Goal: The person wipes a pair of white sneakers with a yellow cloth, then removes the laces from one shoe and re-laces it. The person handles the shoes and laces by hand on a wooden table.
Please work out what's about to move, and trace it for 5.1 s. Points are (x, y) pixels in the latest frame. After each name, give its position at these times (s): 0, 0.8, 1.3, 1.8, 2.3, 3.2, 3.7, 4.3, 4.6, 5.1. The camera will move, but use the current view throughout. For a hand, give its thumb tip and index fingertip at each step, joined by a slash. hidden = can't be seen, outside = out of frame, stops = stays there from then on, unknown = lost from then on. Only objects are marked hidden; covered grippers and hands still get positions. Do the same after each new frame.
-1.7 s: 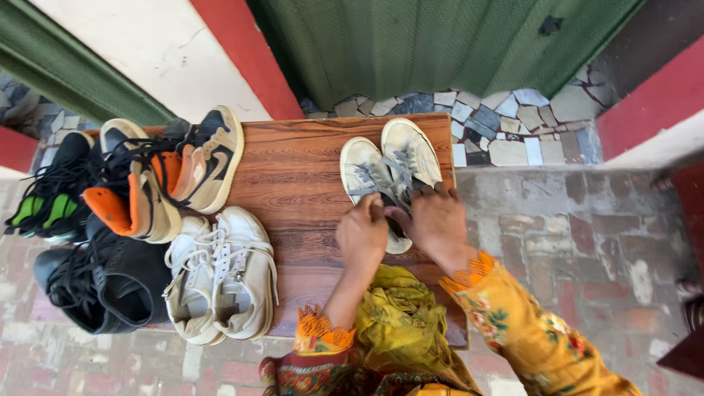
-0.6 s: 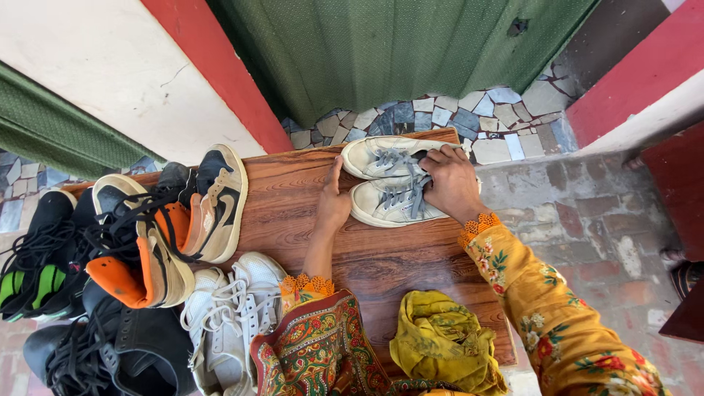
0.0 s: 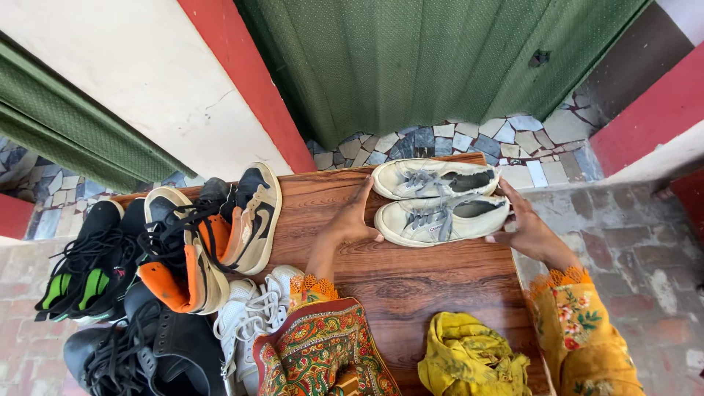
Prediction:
yellow cloth: (471, 356) (471, 356) (405, 311) outside (351, 330) (424, 349) (360, 334) (59, 326) (62, 329) (68, 327)
white leather sneaker: (284, 299) (284, 299) (284, 299) (297, 343) (271, 368) (329, 347) (295, 370) (224, 380) stops
white leather sneaker: (242, 335) (242, 335) (242, 335) (242, 354) (222, 366) (278, 334) (250, 358) (186, 372) stops
white shoelace: (291, 311) (291, 311) (291, 311) (287, 326) (258, 335) (329, 313) (292, 337) (225, 352) (218, 342) (217, 355)
white shoelace: (243, 319) (243, 319) (243, 319) (240, 333) (226, 335) (280, 311) (249, 339) (191, 346) (191, 346) (217, 323)
left hand: (380, 242)/(367, 175) (381, 234)/(363, 193) (282, 394)/outside (282, 375)/(265, 389) outside (309, 368)/(291, 382) (283, 395)/outside (18, 342)/(14, 321) (46, 331)/outside (209, 359)/(213, 341)
right hand: (485, 240)/(502, 178) (471, 319)/(477, 248) (384, 339)/(395, 283) outside (323, 356)/(324, 313) (417, 370)/(452, 332) (341, 355)/(372, 299) (239, 363)/(246, 341) (230, 364)/(222, 349) (236, 363)/(229, 352)

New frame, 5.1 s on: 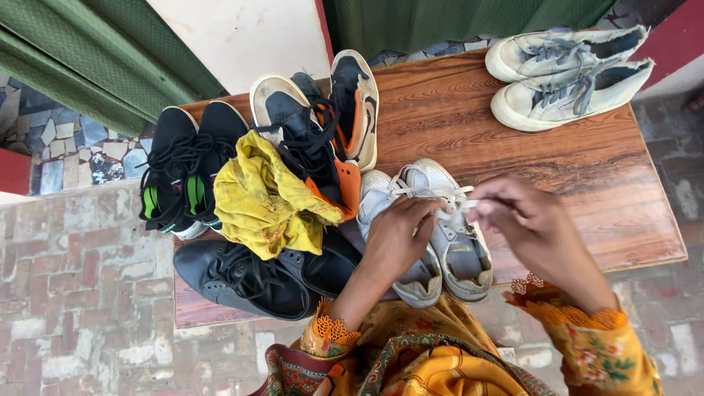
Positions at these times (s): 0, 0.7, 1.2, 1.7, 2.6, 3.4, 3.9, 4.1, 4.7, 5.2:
yellow cloth: (269, 200) (269, 200) (262, 201) (264, 199) (477, 231) (513, 248) (485, 302) (480, 286) (515, 281) (432, 217)
white leather sneaker: (453, 229) (453, 229) (453, 229) (453, 229) (456, 244) (471, 239) (489, 176) (492, 188) (518, 194) (508, 230)
white shoelace: (453, 207) (394, 175) (388, 174) (384, 112) (403, 126) stops
white shoelace: (409, 196) (394, 186) (384, 191) (381, 115) (405, 125) stops
left hand: (427, 220)/(437, 198) (385, 177)/(391, 152) (298, 201)/(236, 182) (261, 212)/(243, 202) (466, 257)/(443, 242) (462, 227)/(462, 221) (431, 177)/(435, 147) (449, 180)/(442, 165) (477, 222)/(448, 178) (402, 254)/(366, 220)
right hand: (486, 207)/(477, 197) (403, 204)/(405, 189) (397, 227)/(406, 207) (394, 123)/(405, 114) (501, 250)/(457, 234) (521, 257)/(519, 216) (476, 334)/(465, 309) (471, 308)/(472, 295) (508, 319)/(526, 282) (401, 237)/(383, 226)

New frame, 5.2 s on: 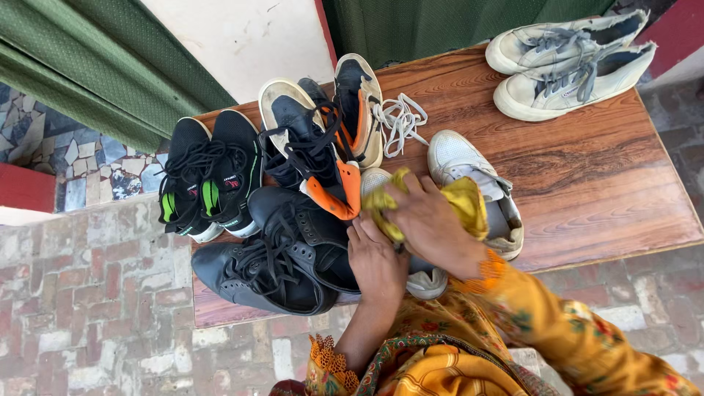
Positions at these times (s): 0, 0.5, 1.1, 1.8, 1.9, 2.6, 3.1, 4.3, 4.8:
yellow cloth: (435, 207) (433, 195) (524, 196) (586, 277) (609, 263) (266, 229) (285, 219) stops
white leather sneaker: (401, 236) (420, 233) (372, 189) (406, 193) (409, 212) (408, 222) (412, 222) (426, 209) (426, 209)
white shoelace: (400, 121) (400, 121) (400, 121) (400, 121) (400, 121) (400, 121) (400, 121) (437, 78) (417, 83)
left hand: (407, 244)/(370, 213) (402, 245)/(398, 215) (361, 179)/(358, 152) (370, 226)/(382, 180) (379, 236)/(390, 192) (399, 240)/(393, 214) (414, 237)/(417, 226) (360, 101)/(374, 100) (238, 125)/(245, 101)
right hand: (405, 227)/(387, 217) (458, 226)/(449, 181) (532, 209)/(529, 181) (640, 311)/(618, 300) (680, 313)/(658, 301) (262, 263)/(217, 217) (435, 130)/(429, 121) (529, 71)/(516, 65) (584, 62)/(572, 55)

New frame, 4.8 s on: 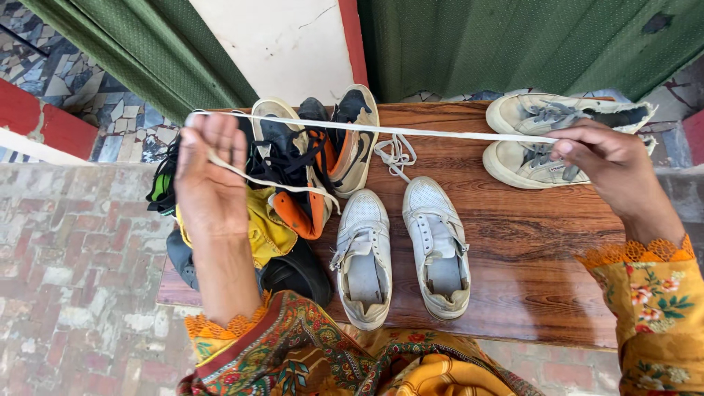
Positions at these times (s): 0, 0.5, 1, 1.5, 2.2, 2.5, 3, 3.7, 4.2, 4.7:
white shoelace: (380, 130) (428, 204) (433, 217) (422, 215) (422, 216) (425, 214) (441, 211) (429, 218) (436, 219) (416, 207)
left hand: (184, 135)/(202, 114) (367, 166)/(360, 139) (434, 244)/(431, 231) (423, 237)/(422, 231) (419, 230)/(423, 220) (423, 223)/(421, 220) (425, 219)/(420, 211) (419, 225)/(419, 208) (418, 214)/(416, 207) (362, 166)/(363, 153)
right hand: (560, 148)/(551, 138) (522, 194)/(516, 167) (472, 225)/(462, 208) (441, 223)/(436, 215) (449, 222)/(433, 215) (442, 220)/(434, 212) (463, 237)/(459, 217) (438, 229)/(437, 219) (444, 240)/(454, 222) (452, 241)/(453, 228)

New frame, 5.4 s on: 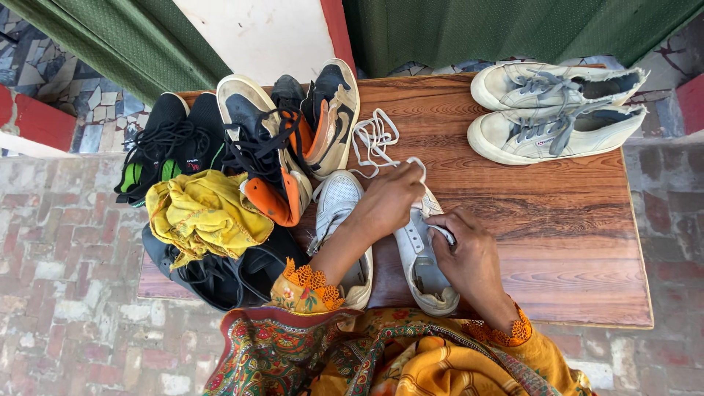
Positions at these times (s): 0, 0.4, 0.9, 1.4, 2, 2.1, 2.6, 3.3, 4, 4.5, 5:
white leather sneaker: (425, 242) (425, 240) (427, 244) (430, 244) (430, 244) (430, 243) (431, 242) (431, 243) (429, 243) (439, 239) (439, 239)
white shoelace: (422, 192) (411, 199) (424, 209) (428, 210) (429, 210) (429, 208) (433, 211) (467, 208) (455, 207) (434, 195) (429, 169)
left hand: (413, 199)/(415, 198) (405, 196)/(409, 189) (423, 210)/(417, 210) (425, 221)/(418, 218) (425, 218)/(418, 216) (427, 218)/(419, 216) (431, 219)/(425, 210) (422, 234)/(411, 211) (409, 208)/(412, 179) (406, 192)/(409, 186) (378, 170)/(383, 162)
right hand: (432, 231)/(430, 222) (440, 226)/(438, 209) (439, 221)/(437, 215) (440, 221)/(436, 213) (441, 221)/(437, 212) (441, 220)/(437, 212) (442, 211)/(439, 207) (623, 186)/(625, 199) (536, 181)/(543, 175) (428, 210)/(422, 192) (472, 177)/(471, 154)

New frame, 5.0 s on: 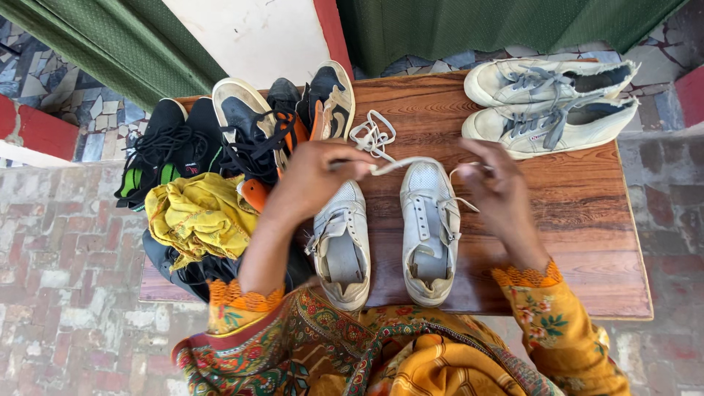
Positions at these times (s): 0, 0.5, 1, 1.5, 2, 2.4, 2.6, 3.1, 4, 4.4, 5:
white shoelace: (418, 165) (423, 179) (439, 181) (431, 188) (422, 196) (423, 197) (417, 193) (419, 194) (391, 194) (424, 199) (414, 191)
left hand: (367, 168)/(372, 160) (371, 185)/(377, 177) (417, 182)/(422, 161) (430, 226)/(413, 188) (407, 205)/(404, 190) (408, 202)/(405, 192) (409, 192)/(406, 195) (385, 177)/(389, 178) (207, 131)/(216, 130) (402, 200)/(397, 181) (381, 183)/(375, 179)
right hand: (462, 172)/(460, 150) (479, 169)/(473, 160) (432, 193)/(426, 163) (434, 193)/(434, 186) (425, 205)/(426, 199) (422, 206)/(424, 200) (423, 204)/(423, 197) (425, 217)/(435, 190) (472, 200)/(477, 191) (465, 212)/(467, 206) (461, 211)/(468, 207)

